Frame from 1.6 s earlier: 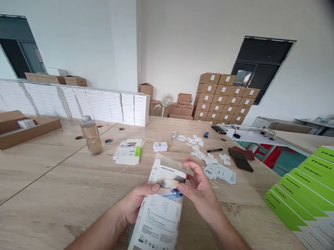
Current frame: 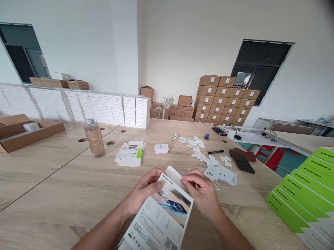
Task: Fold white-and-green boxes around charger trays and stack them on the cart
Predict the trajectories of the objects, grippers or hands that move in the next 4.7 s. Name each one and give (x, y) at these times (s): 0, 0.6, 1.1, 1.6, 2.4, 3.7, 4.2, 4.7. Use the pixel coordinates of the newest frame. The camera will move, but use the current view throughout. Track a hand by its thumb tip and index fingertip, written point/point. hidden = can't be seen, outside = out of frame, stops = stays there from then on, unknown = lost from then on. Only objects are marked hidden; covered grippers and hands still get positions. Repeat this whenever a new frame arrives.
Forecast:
white-and-green charger box: (159, 217) (162, 218) (162, 215) (152, 215) (155, 176) (145, 162) (150, 165) (156, 170)
white instruction leaflet: hidden hidden hidden hidden hidden (213, 173) (212, 168) (160, 176)
left hand: (164, 182)/(167, 179) (168, 188)/(170, 177) (164, 181)/(167, 175) (161, 181)/(164, 176) (143, 159)/(143, 157) (131, 157)/(135, 154) (134, 159)/(137, 157) (139, 161)/(141, 162)
right hand: (184, 181)/(180, 180) (183, 184)/(184, 189) (183, 182)/(180, 186) (178, 189)/(174, 188) (195, 169)/(192, 170) (213, 176)/(209, 174) (217, 162)/(219, 159) (181, 180)/(174, 169)

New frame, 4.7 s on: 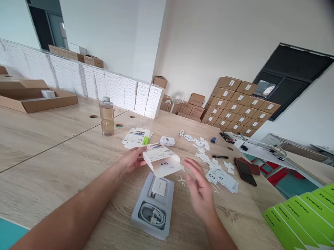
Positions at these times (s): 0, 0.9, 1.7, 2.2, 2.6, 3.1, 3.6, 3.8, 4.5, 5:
white-and-green charger box: (162, 159) (156, 146) (171, 160) (177, 160) (184, 166) (177, 186) (168, 200) (166, 201) (164, 205) (163, 203)
plastic tray with charger and cable: (153, 206) (153, 206) (202, 166) hidden hidden hidden hidden hidden hidden hidden
left hand: (148, 147)/(148, 149) (146, 149)/(145, 144) (162, 164)/(164, 161) (170, 170)/(170, 159) (165, 160)/(175, 160) (173, 168)/(170, 153) (172, 169)/(171, 170) (171, 170)/(171, 171) (173, 176)/(176, 167) (171, 171)/(172, 168)
right hand: (189, 174)/(184, 162) (164, 214)/(161, 180) (209, 171)/(216, 162) (204, 166)/(203, 157) (203, 167)/(207, 155) (195, 170)/(192, 161) (190, 173)/(186, 168) (189, 176)/(186, 174) (184, 181)/(183, 186) (187, 179)/(182, 180)

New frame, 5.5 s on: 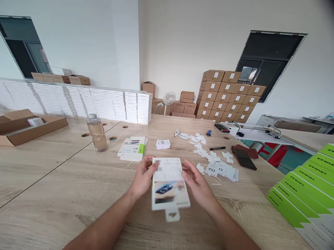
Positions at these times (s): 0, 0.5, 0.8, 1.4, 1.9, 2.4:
white-and-green charger box: (169, 185) (166, 168) (223, 145) outside stops
left hand: (158, 163)/(156, 161) (156, 162)/(151, 157) (152, 163)/(151, 154) (155, 167)/(152, 160) (155, 167)/(152, 159) (151, 165)/(151, 160)
right hand: (185, 174)/(184, 161) (168, 198)/(176, 162) (237, 182)/(243, 140) outside outside outside

